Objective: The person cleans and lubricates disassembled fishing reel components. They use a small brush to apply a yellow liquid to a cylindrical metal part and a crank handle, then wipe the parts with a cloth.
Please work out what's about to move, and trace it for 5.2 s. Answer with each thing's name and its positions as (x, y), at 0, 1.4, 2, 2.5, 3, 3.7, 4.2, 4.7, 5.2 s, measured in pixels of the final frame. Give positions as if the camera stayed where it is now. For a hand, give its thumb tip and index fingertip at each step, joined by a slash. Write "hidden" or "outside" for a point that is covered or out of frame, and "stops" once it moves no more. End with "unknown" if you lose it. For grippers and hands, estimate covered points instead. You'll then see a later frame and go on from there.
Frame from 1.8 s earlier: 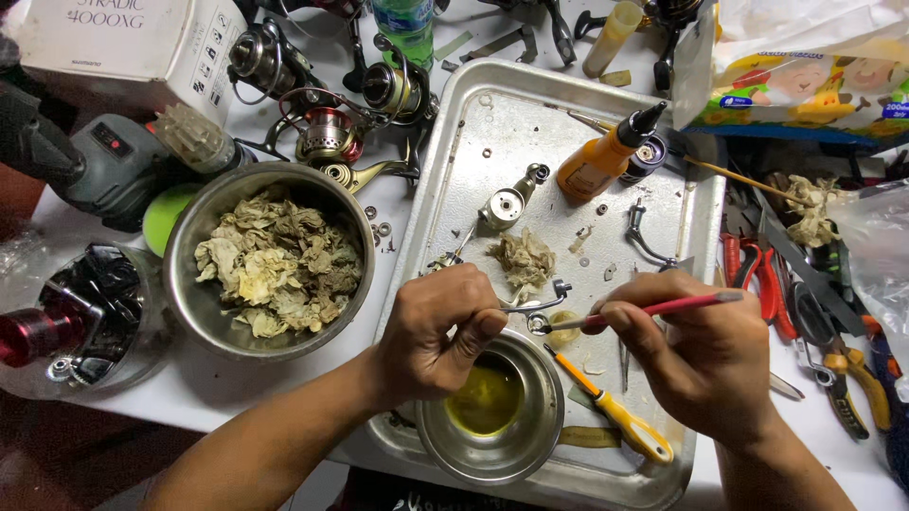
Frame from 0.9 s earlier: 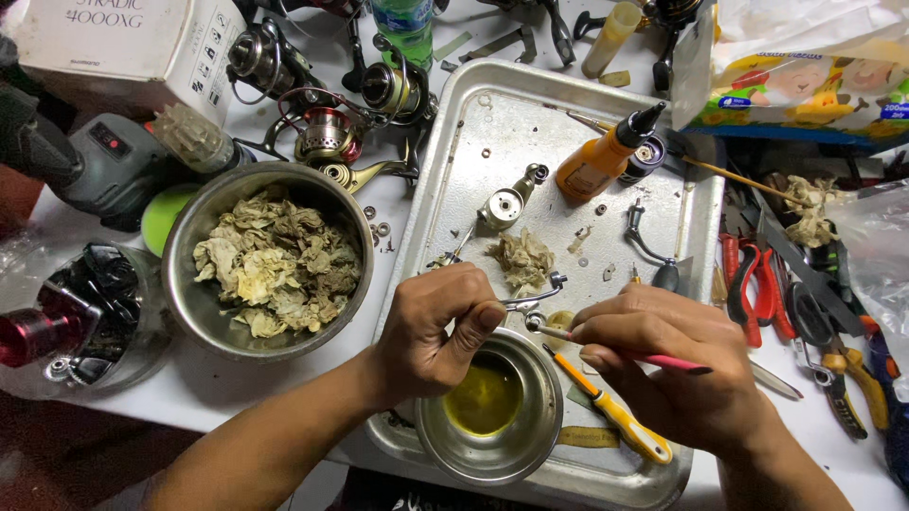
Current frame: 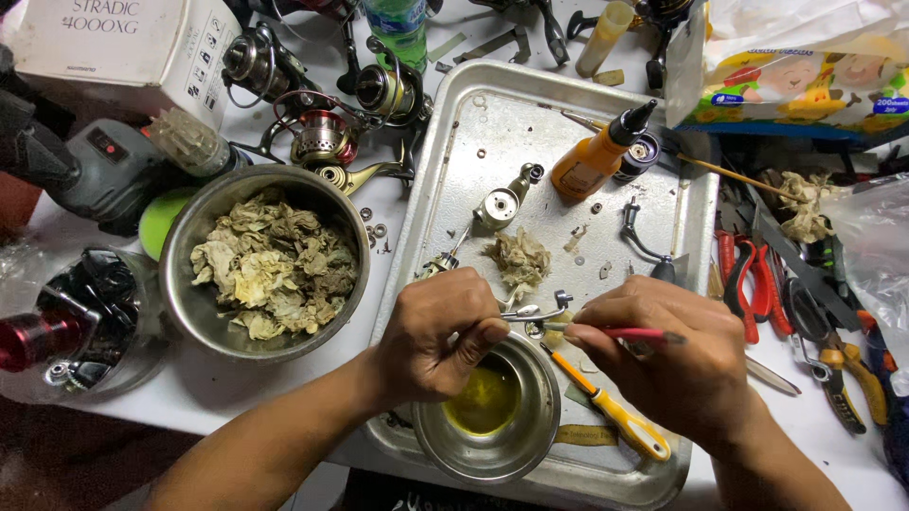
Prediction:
silver curved reel bail arm: (520, 318) (511, 314) (514, 314) (515, 323) (512, 340) (514, 345) stops
small pink-handled brush: (608, 331) (632, 374) (620, 375) stops
black and orange small screwdriver: (640, 306) (640, 306) (640, 306) (639, 313) (673, 325) (586, 361) (581, 362) stops
left hand: (501, 328)/(487, 340) (495, 316)/(479, 332) (494, 315)/(481, 332) (495, 319)/(480, 345) (487, 330)/(467, 348) (505, 340)/(463, 346) (515, 358)/(462, 353) (514, 352)/(460, 354) (516, 350)/(461, 353)
right hand: (571, 334)/(585, 326) (610, 369)/(620, 359) (596, 364)/(611, 357) (631, 330)/(661, 331) (661, 327)/(688, 325) (572, 380)/(562, 357) (565, 384)/(555, 356) stops

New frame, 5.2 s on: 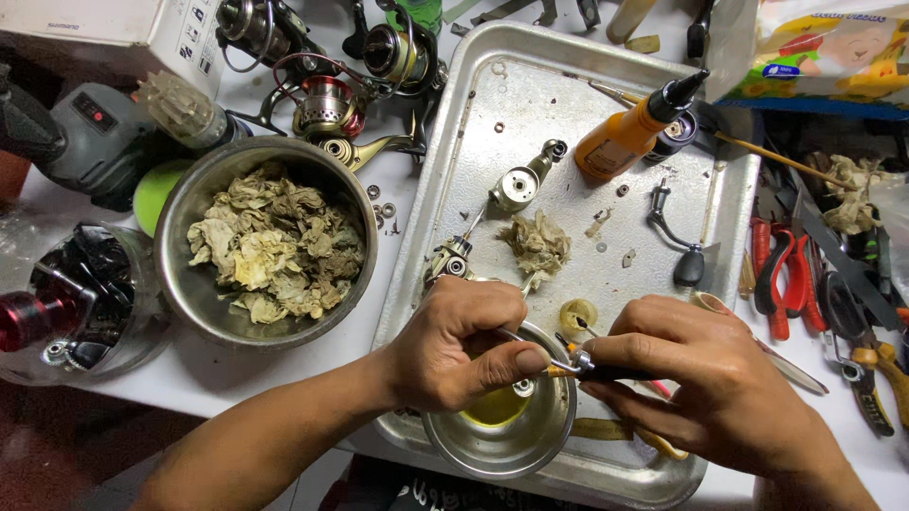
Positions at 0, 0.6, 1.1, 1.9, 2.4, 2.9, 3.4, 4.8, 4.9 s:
silver curved reel bail arm: (537, 355) (539, 331) (534, 270) (509, 207) (553, 160) (492, 158) (514, 183) stops
black and orange small screwdriver: (611, 372) (708, 301) (682, 345) (717, 398) stops
crumpled stained wiping cloth: (537, 244) (537, 244) (537, 244) (576, 252) (585, 230) (564, 243) (564, 246) stops
left hand: (543, 356)/(480, 353) (522, 324)/(482, 347) (509, 289)/(531, 314) (547, 273)/(493, 280) (616, 229)/(556, 236) (565, 225)/(502, 228) (601, 234)/(540, 249) (559, 227)/(516, 241) (551, 230)/(512, 244)
right hand: (584, 387)/(579, 360) (690, 314)/(690, 280) (661, 337)/(692, 321) (619, 258)/(634, 256) (631, 227)/(620, 209) (556, 253)/(580, 211) (590, 243)/(579, 227) (580, 241)/(577, 231) (580, 238)/(579, 236)

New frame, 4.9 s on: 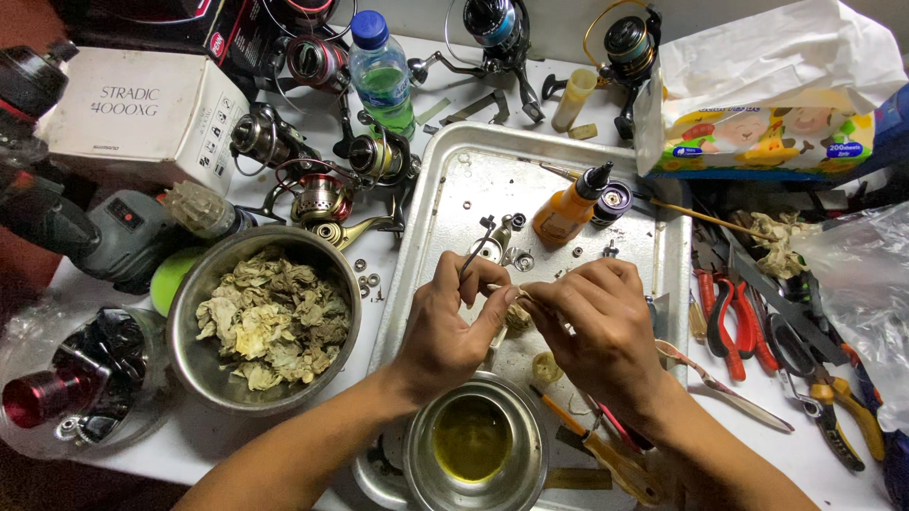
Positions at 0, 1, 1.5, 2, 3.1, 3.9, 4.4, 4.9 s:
silver curved reel bail arm: (473, 253) (465, 251) (458, 240) (457, 245) (502, 315) (508, 319) (516, 314) (512, 312)
crumpled stained wiping cloth: (517, 307) (516, 308) (525, 304) (516, 308) (513, 288) stops
left hand: (503, 291)/(471, 304) (508, 289)/(464, 309) (526, 299)/(475, 296) (512, 295)/(490, 292) (468, 309)/(466, 337) (480, 311)/(476, 344) (497, 305)/(491, 343) (491, 303)/(483, 342)
right hand: (528, 296)/(526, 295) (525, 295)/(522, 292) (533, 297)/(532, 295) (524, 313)/(525, 302) (531, 346)/(534, 337) (520, 375)/(510, 367) (520, 382)/(503, 370) (528, 384)/(519, 365)

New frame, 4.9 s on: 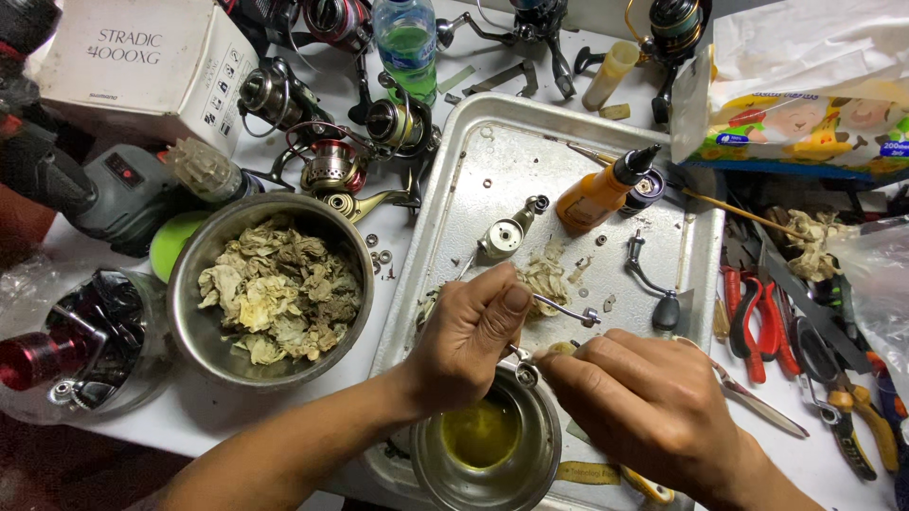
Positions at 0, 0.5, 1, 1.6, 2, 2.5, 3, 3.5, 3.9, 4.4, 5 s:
silver curved reel bail arm: (544, 304) (551, 309) (553, 311) (544, 310) (539, 321) (551, 322) (522, 301) (540, 338) (536, 347) (545, 336) (548, 316)
left hand: (524, 293)/(509, 333) (532, 300)/(516, 338) (536, 301)/(517, 338) (522, 296)/(506, 339) (515, 304)/(501, 348) (534, 310)/(511, 343) (488, 283)/(486, 316) (516, 323)/(494, 360) (499, 326)/(496, 361) (511, 327)/(510, 362) (522, 316)/(514, 352)
right hand: (560, 383)/(549, 361) (555, 384)/(530, 367) (561, 394)/(532, 371) (573, 384)/(561, 369) (556, 384)/(542, 369) (550, 401)/(529, 376) (622, 297)/(616, 304) (609, 314)/(602, 313) (604, 314)/(604, 305) (570, 371)/(565, 362) (580, 397)/(565, 386)

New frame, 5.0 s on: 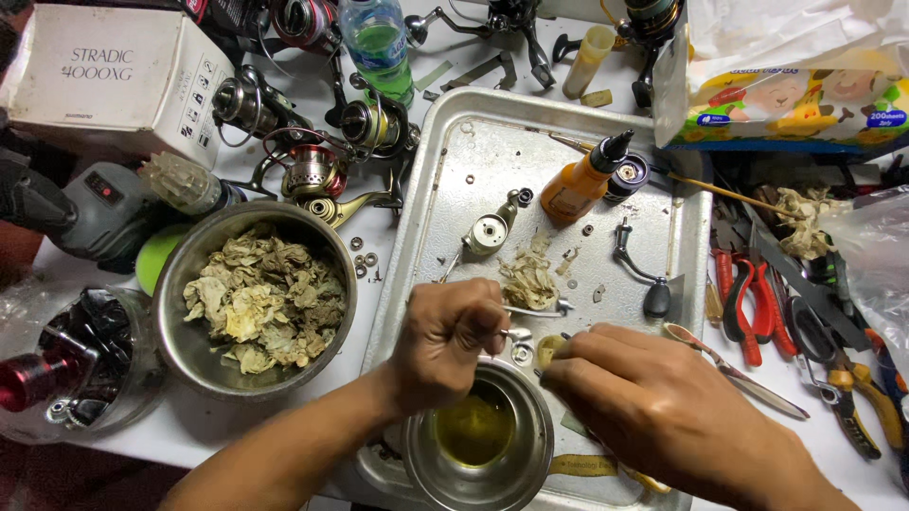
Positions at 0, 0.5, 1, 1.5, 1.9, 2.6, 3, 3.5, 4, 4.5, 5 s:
silver curved reel bail arm: (523, 312) (506, 304) (512, 305) (522, 318) (519, 313) (529, 329) (532, 336) (535, 338) (533, 337) (529, 335) (526, 330)
small pink-handled brush: (600, 384) (600, 384) (600, 384) (599, 387) (650, 362) (660, 364) (634, 368) (627, 409) (631, 385) (633, 375) (653, 378)
left hand: (494, 314)/(493, 350) (468, 297)/(495, 326) (478, 302)/(489, 335) (487, 319)/(502, 347) (485, 316)/(501, 341) (493, 324)/(504, 358) (500, 330)/(503, 365) (506, 335)/(502, 365) (501, 332)/(504, 363) (496, 331)/(503, 363) (491, 324)/(504, 358)
right hand: (560, 392)/(547, 381) (604, 306)/(602, 299) (624, 336)/(640, 321) (591, 384)/(623, 393) (645, 373)/(653, 360) (643, 367)/(605, 357) (618, 377)/(583, 370) (602, 395)/(576, 387) (610, 377)/(584, 372) (619, 371)/(584, 365) (633, 370)/(599, 366)

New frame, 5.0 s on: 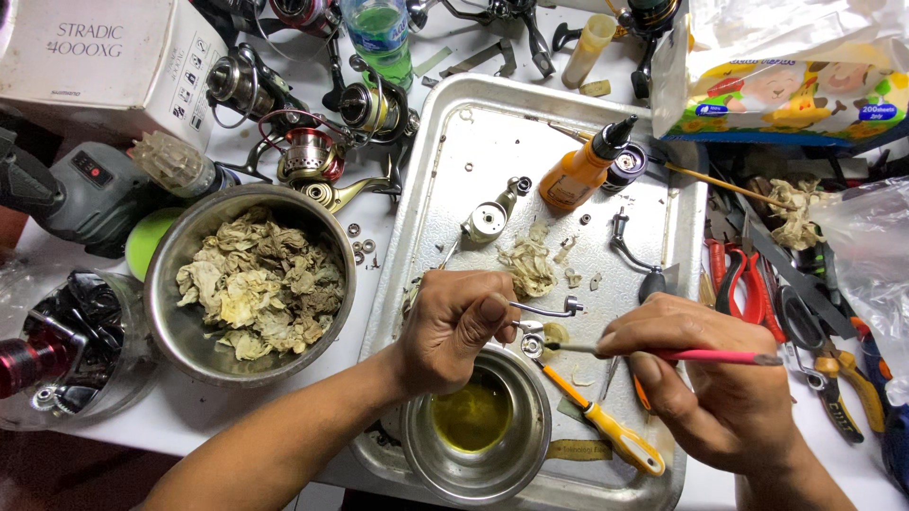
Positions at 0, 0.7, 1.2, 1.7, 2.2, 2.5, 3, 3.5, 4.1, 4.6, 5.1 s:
silver curved reel bail arm: (533, 311) (532, 309) (531, 295) (526, 283) (526, 293) (527, 296) (533, 319) (534, 322) (520, 283) (498, 280) (505, 297)
small pink-handled brush: (663, 353) (644, 369) (621, 393) (608, 399) (625, 378) (623, 381) (629, 366) (617, 393) (683, 367) (601, 322) (595, 324)
left hand: (499, 304)/(508, 340) (498, 304)/(509, 337) (506, 295)/(502, 330) (501, 286)/(500, 321) (498, 289)/(500, 326) (496, 293)/(499, 329) (502, 317)/(493, 340) (509, 321)/(493, 342) (491, 275)/(520, 302) (500, 239)/(523, 278) (515, 257)/(506, 269)
right hand: (637, 350)/(603, 347) (617, 368)/(581, 358) (585, 385)/(570, 359) (573, 390)/(564, 364) (595, 371)/(588, 354) (587, 371)/(573, 357) (595, 363)/(582, 353) (576, 381)/(573, 361) (667, 362)/(644, 334) (546, 349)/(560, 327) (550, 350)/(560, 327)

